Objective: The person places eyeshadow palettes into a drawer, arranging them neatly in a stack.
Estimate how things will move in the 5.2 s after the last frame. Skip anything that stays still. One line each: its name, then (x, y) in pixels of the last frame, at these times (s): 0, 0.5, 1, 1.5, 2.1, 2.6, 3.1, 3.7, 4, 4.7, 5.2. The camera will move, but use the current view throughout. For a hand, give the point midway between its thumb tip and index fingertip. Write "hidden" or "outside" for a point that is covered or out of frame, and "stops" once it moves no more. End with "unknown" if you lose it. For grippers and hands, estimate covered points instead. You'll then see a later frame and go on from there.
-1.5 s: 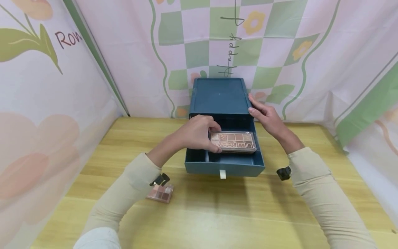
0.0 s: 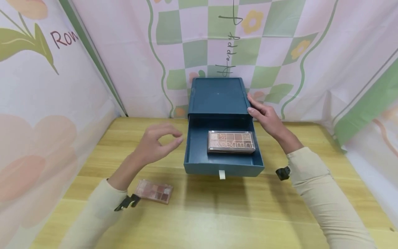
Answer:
pink eyeshadow palette: (154, 192) (154, 192) (156, 191) (154, 191) (150, 174) (153, 157) (184, 140) (218, 137) (229, 138) (232, 138) (232, 138)
left hand: (190, 139) (164, 169) (160, 190) (153, 191) (148, 176) (150, 160) (180, 142) (217, 137) (226, 137) (231, 128) (229, 166)

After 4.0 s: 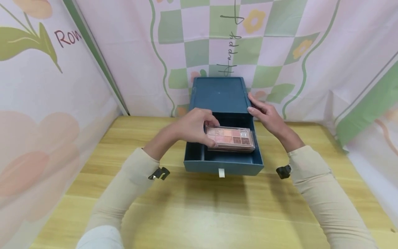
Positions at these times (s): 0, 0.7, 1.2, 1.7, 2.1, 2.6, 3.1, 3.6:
pink eyeshadow palette: (229, 137) (232, 137) (232, 137) (232, 137) (232, 137) (231, 132) (229, 116) hidden
blue drawer with white pull tab: (223, 147) (223, 147) (223, 147) (223, 147) (223, 148) (222, 142) (221, 129) (221, 121)
left hand: (226, 136) (231, 127) (228, 165) (238, 187) (239, 173) (237, 166) (237, 142) (235, 128)

